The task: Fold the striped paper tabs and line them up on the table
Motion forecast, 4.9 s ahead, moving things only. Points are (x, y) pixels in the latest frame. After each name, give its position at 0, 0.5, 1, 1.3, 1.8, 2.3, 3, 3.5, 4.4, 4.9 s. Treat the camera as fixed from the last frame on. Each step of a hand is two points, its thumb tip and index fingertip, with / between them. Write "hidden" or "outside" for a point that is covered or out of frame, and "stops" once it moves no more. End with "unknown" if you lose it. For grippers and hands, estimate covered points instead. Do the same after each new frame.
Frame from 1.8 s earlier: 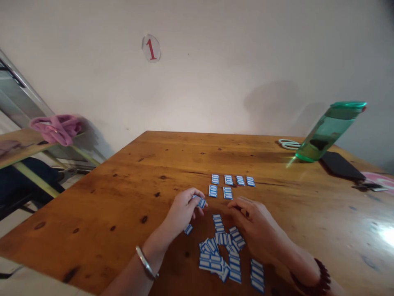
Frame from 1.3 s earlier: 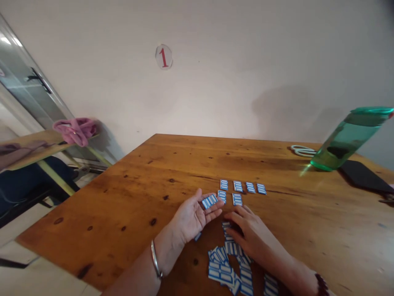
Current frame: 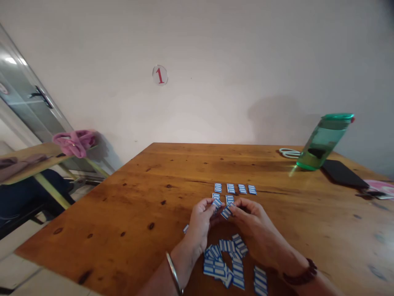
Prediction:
blue-and-white striped paper tab: (217, 203) (226, 211) (228, 212) (229, 212) (229, 214) (229, 217) (228, 217) (229, 217) (225, 206) (227, 207)
left hand: (221, 202)/(220, 201) (227, 207)/(230, 206) (227, 209)/(231, 205) (229, 210)/(233, 206) (235, 214)/(233, 206) (237, 218)/(234, 221) (235, 217)/(229, 220) (230, 216)/(229, 220) (229, 209)/(229, 206) (233, 210)/(231, 208)
right hand: (230, 206)/(232, 212) (229, 205)/(235, 211) (231, 206)/(236, 212) (230, 207)/(235, 213) (230, 209)/(231, 209) (230, 214)/(230, 218) (230, 212)/(230, 219) (233, 214)/(225, 217) (229, 208)/(234, 216) (229, 209)/(234, 219)

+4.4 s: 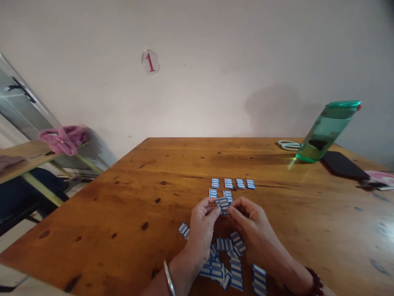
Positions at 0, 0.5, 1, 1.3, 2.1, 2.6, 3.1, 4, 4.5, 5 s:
blue-and-white striped paper tab: (222, 204) (224, 204) (226, 208) (226, 209) (217, 203) (209, 198) (215, 203) (228, 210) (229, 211) (232, 213)
blue-and-white striped paper tab: (238, 242) (238, 242) (238, 242) (238, 242) (238, 242) (236, 239) (237, 227) (231, 216) (232, 217) (234, 217)
left hand: (226, 207)/(226, 203) (230, 208)/(229, 205) (229, 211)/(227, 204) (228, 213)/(228, 205) (219, 202)/(217, 201) (211, 197)/(209, 197) (218, 200)/(217, 202) (236, 212)/(234, 212) (237, 213)/(234, 212) (239, 215)/(234, 214)
right hand: (226, 206)/(232, 214) (226, 207)/(231, 217) (227, 207)/(228, 211) (228, 206)/(230, 214) (232, 209)/(231, 213) (244, 240)/(234, 235) (234, 218)/(237, 223) (233, 208)/(239, 217) stops

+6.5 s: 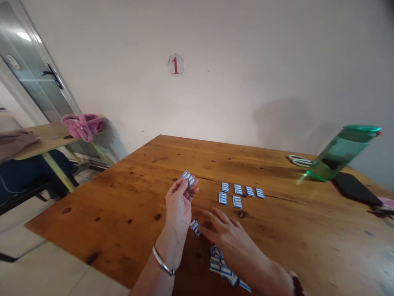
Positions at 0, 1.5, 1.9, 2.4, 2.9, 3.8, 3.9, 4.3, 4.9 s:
blue-and-white striped paper tab: (188, 178) (196, 182) (196, 183) (197, 182) (198, 182) stops
left hand: (189, 180)/(185, 181) (195, 183)/(192, 184) (196, 183)/(192, 183) (197, 183)/(193, 183) (197, 184)/(193, 183) stops
right hand: (220, 236)/(196, 228) (232, 262)/(233, 267) (218, 237)/(216, 237) (226, 237)/(222, 239) (233, 235)/(234, 241) (230, 225)/(228, 230) (226, 223)/(221, 226) (223, 223)/(217, 226) (224, 249)/(220, 247)

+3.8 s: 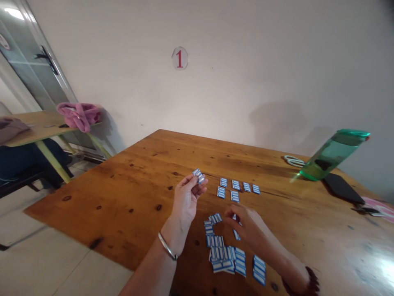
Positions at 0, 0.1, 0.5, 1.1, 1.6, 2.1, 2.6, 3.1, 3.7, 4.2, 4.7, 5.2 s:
blue-and-white striped paper tab: (199, 176) (199, 176) (200, 177) (201, 177) (201, 178) (203, 179) (220, 192) (226, 198) (229, 202) (231, 203) (232, 202) (234, 202)
blue-and-white striped paper tab: hidden hidden hidden hidden (217, 238) (216, 240) (236, 203) stops
left hand: (198, 178)/(195, 177) (197, 178)/(195, 176) (199, 178)/(196, 177) (200, 178)/(197, 177) (201, 179)/(197, 178) (203, 180)/(199, 180) (222, 191)/(220, 190) (227, 197)/(227, 198) (233, 202)/(230, 203) (235, 201)/(234, 205) (235, 200)/(235, 205) (238, 201)/(239, 204)
right hand: (227, 217)/(225, 222) (223, 215)/(219, 218) (220, 215)/(215, 218) (221, 238)/(217, 236) (221, 243)/(215, 238) (221, 239)/(215, 240) (233, 206)/(234, 208) (235, 202)/(234, 210) (235, 202)/(234, 207) stops

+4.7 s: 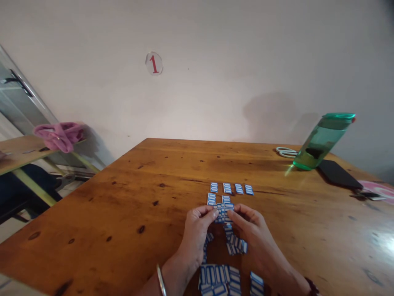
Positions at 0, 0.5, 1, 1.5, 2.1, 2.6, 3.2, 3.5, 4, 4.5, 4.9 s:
blue-and-white striped paper tab: (221, 212) (223, 213) (223, 213) (224, 214) (223, 213) (200, 199) (197, 197) (196, 197) (197, 198) (197, 198) (208, 206)
blue-and-white striped paper tab: (199, 251) (199, 251) (199, 251) (199, 251) (199, 251) (199, 251) (199, 251) (204, 252) (204, 251) (211, 246) (216, 241)
blue-and-white striped paper tab: (207, 237) (207, 237) (207, 237) (207, 237) (207, 237) (207, 237) (204, 239) (210, 236) (215, 228) (220, 220) (224, 212)
left hand: (222, 210)/(224, 215) (226, 212)/(228, 214) (225, 210)/(226, 213) (227, 212)/(224, 215) (227, 214)/(226, 216) (203, 199)/(199, 199) (198, 197)/(193, 198) (199, 197)/(193, 199) (199, 198)/(194, 200) (200, 198)/(194, 200) (209, 204)/(206, 206)
right hand: (225, 210)/(229, 217) (226, 210)/(227, 215) (225, 211)/(228, 218) (225, 211)/(228, 219) (224, 213)/(228, 220) (217, 225)/(210, 226) (212, 235)/(207, 239) (216, 233)/(211, 237) (211, 246)/(202, 244) (213, 243)/(212, 252) (225, 214)/(225, 225)

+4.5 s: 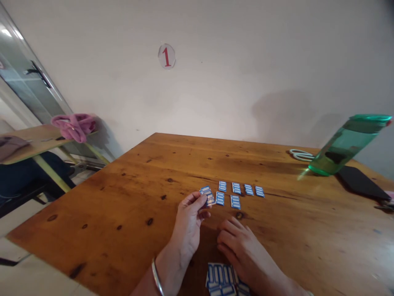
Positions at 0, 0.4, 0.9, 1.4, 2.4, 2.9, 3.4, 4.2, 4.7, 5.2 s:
blue-and-white striped paper tab: (207, 196) (218, 204) (225, 211) (228, 212) (231, 216) (233, 217) stops
blue-and-white striped paper tab: (229, 219) (235, 212) (235, 215) (234, 215) (236, 217) stops
left hand: (210, 196)/(203, 197) (220, 202)/(215, 204) (227, 209)/(224, 213) (232, 214)/(228, 216) (232, 212)/(228, 216) (237, 215)/(232, 218) (233, 210)/(232, 218) (234, 210)/(233, 216) (231, 208)/(229, 213) (234, 210)/(234, 215)
right hand: (221, 241)/(220, 250) (236, 214)/(235, 225) (235, 215)/(242, 227) (233, 215)/(238, 224) (235, 213)/(238, 223) (236, 213)/(239, 223) (236, 212)/(236, 221) (239, 210)/(239, 219) (237, 211)/(241, 224) (237, 211)/(240, 223)

